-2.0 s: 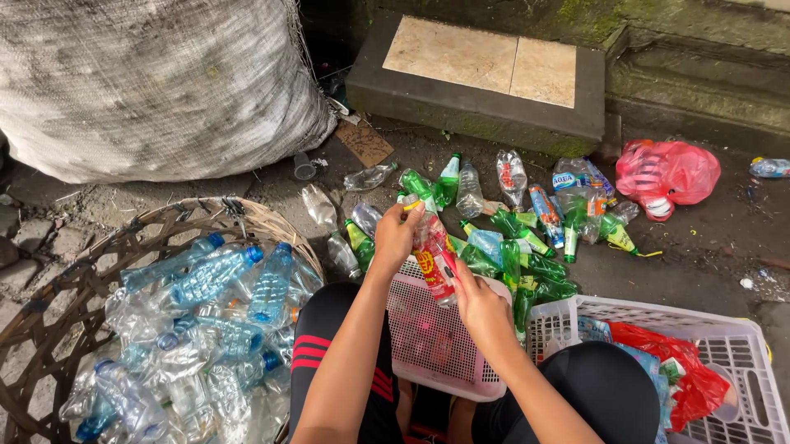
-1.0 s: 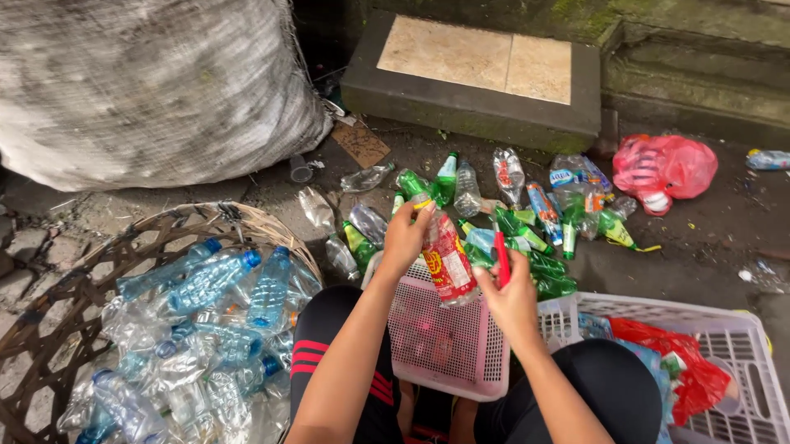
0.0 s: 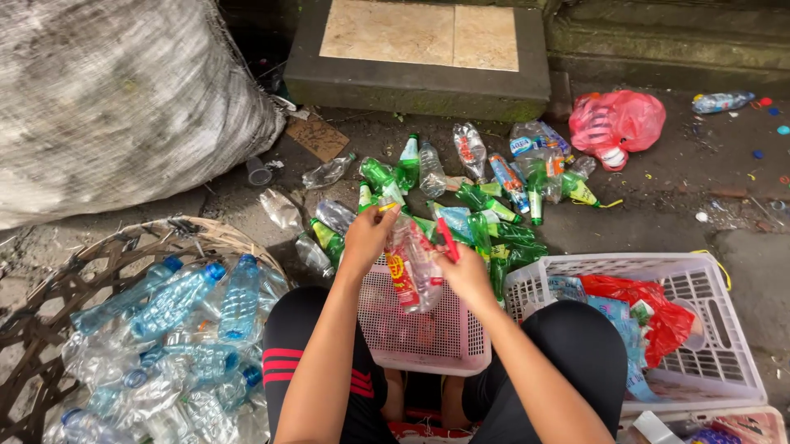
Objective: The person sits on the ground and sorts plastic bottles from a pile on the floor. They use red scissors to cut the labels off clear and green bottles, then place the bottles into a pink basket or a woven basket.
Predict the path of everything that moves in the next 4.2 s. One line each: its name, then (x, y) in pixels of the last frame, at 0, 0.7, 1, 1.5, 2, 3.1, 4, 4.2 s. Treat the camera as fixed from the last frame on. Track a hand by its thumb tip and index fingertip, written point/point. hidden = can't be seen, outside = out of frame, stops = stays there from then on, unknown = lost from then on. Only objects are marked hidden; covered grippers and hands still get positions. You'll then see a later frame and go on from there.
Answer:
red utility knife: (447, 237) (522, 215) (734, 266) (738, 267) (419, 235) (462, 227) (542, 232) (540, 234)
clear bottle with yellow neck ring: (410, 259) (402, 217) (385, 233) (376, 250) (374, 252) (415, 247) (265, 210) (69, 353)
red and yellow bottle label: (409, 269) (475, 232) (662, 242) (643, 320) stops
left hand: (399, 209)/(388, 218) (353, 183)/(361, 177) (348, 184)/(368, 182) (335, 184)/(379, 205) (349, 190)/(382, 222) (379, 201)/(395, 218) (247, 207)/(258, 214) (39, 413)/(39, 373)
right hand: (437, 257)/(440, 256) (507, 226)/(511, 238) (690, 273)/(698, 268) (706, 268)/(712, 269) (386, 256)/(402, 241) (425, 245)/(440, 235) (526, 208)/(534, 215) (537, 216)/(532, 210)

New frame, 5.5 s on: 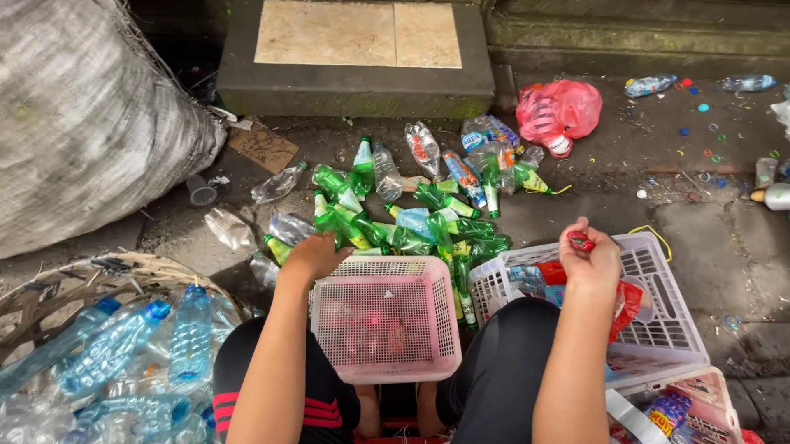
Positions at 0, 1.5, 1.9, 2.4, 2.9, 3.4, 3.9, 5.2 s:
red utility knife: (580, 242) (453, 211) (458, 205) (401, 210) (400, 174) (387, 185) (392, 187) (397, 185)
left hand: (350, 251)/(330, 245) (337, 247)/(322, 241) (349, 253)/(334, 246) (354, 250)/(333, 249) (361, 253)/(341, 246) (364, 256)/(343, 246) stops
right hand: (590, 229)/(588, 226) (467, 217)/(458, 209) (466, 210)/(467, 206) (414, 213)/(414, 217) (403, 179)/(403, 175) (388, 198)/(391, 187) (394, 200)/(397, 189) (403, 193)/(403, 183)

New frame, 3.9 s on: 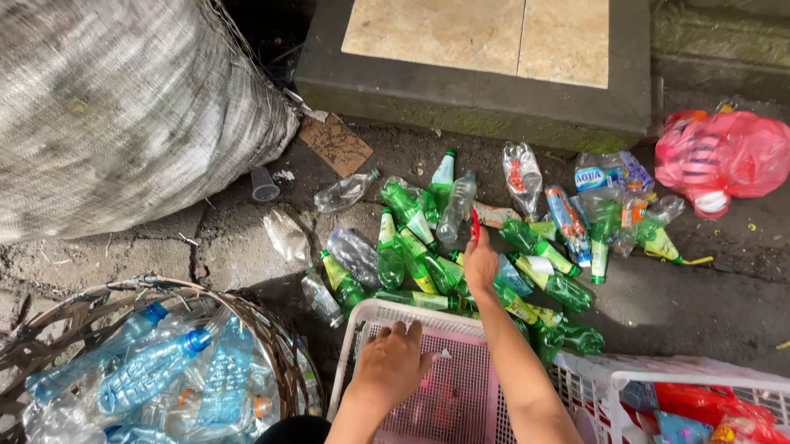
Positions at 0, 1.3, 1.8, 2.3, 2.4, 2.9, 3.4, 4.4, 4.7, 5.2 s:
red utility knife: (475, 226) (482, 225) (472, 224) (465, 226) (466, 225) (465, 222) (486, 242) (527, 326) (479, 342) (478, 315)
clear unlabelled ribbed bottle: (457, 208) (466, 214) (458, 209) (461, 208) (463, 206) (465, 197) (471, 215) (444, 277) (446, 286) (422, 300)
left hand: (435, 353)/(410, 327) (435, 356)/(410, 330) (434, 359)/(410, 328) (435, 359)/(410, 332) (433, 363)/(410, 333) (435, 362)/(416, 329) (427, 344)/(400, 330) (397, 284)/(384, 267) (398, 278)/(387, 264) (409, 286)/(404, 276)
right hand: (474, 242)/(481, 228) (488, 238)/(490, 223) (475, 233)/(477, 225) (468, 236)/(471, 238) (468, 235)/(471, 235) (470, 223)/(466, 243) (487, 258)/(491, 242) (541, 356)/(535, 327) (512, 365)/(491, 342) (514, 336)/(496, 314)

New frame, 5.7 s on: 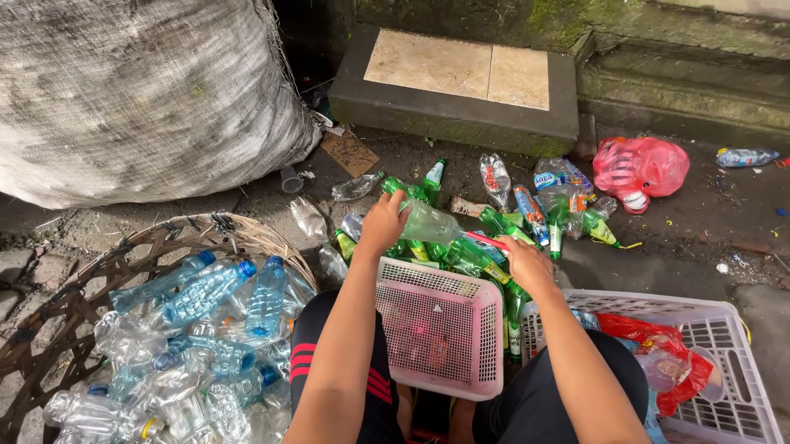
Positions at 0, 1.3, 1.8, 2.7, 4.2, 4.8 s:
red utility knife: (486, 242) (540, 211) (489, 231) (484, 236) (518, 224) (505, 227)
clear unlabelled ribbed bottle: (427, 222) (469, 201) (445, 220) (451, 229) (289, 180) (180, 362)
left hand: (408, 210)/(405, 201) (432, 203)/(445, 199) (417, 194)/(428, 198) (428, 198)/(434, 208) (292, 215)/(283, 229) (181, 401)/(163, 403)
right hand: (509, 253)/(497, 241) (526, 222)/(524, 230) (490, 244)/(489, 234) (484, 247)/(486, 237) (520, 239)/(521, 241) (506, 240)/(510, 244)

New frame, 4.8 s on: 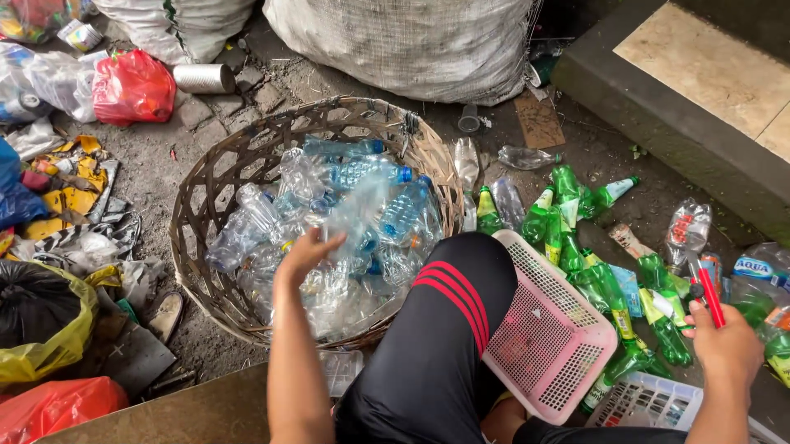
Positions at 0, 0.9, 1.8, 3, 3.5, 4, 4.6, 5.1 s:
red utility knife: (709, 294) outside (692, 328) (691, 266) (648, 258) (713, 263) outside (707, 294)
clear bottle with red-lettered label: (686, 233) (686, 233) (686, 233) (705, 237) (655, 234) (657, 259) (653, 301) (636, 309)
left hand: (345, 238)/(329, 232) (592, 239)/(580, 219) (592, 262)/(584, 246) unknown
right hand: (699, 306)/(699, 313) outside (694, 337)/(694, 339) (677, 278)/(701, 279) (648, 269)/(665, 261) (707, 282)/(722, 269) (747, 290)/(766, 294) (662, 293)/(670, 291)

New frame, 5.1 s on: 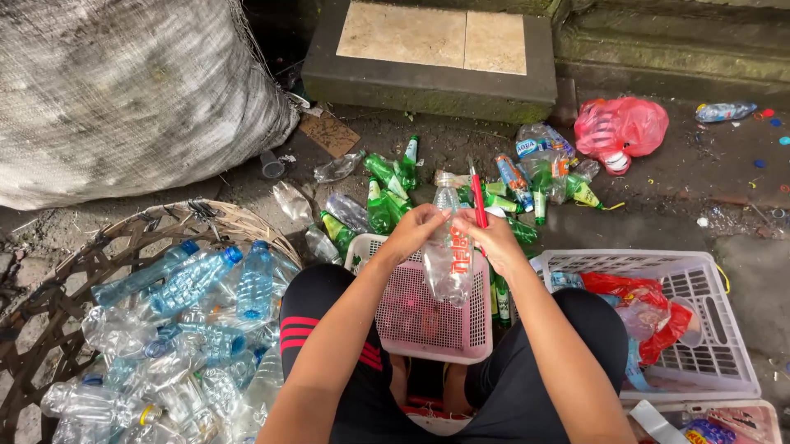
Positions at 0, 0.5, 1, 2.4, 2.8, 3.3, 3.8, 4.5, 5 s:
red utility knife: (478, 200) (471, 204) (473, 208) (422, 236) (421, 242) (460, 244) (474, 232) (504, 217) (502, 229)
clear bottle with red-lettered label: (448, 244) (444, 246) (444, 249) (403, 215) (394, 202) (393, 198) (442, 228) (440, 227) (442, 216)
left hand: (451, 213)/(447, 218) (451, 221)/(442, 221) (447, 213)/(444, 224) (390, 171)/(388, 194) (370, 163)/(376, 182) (361, 162)/(370, 182) (427, 189)/(428, 208) (419, 181)/(429, 203) (408, 176)/(420, 176)
right hand: (454, 220)/(460, 213) (452, 225)/(455, 219) (451, 227)/(455, 221) (437, 265)/(426, 231) (435, 272)/(425, 235) (467, 263)/(465, 232) (449, 257)/(471, 238) (477, 238)/(479, 239) (479, 245)/(483, 250)

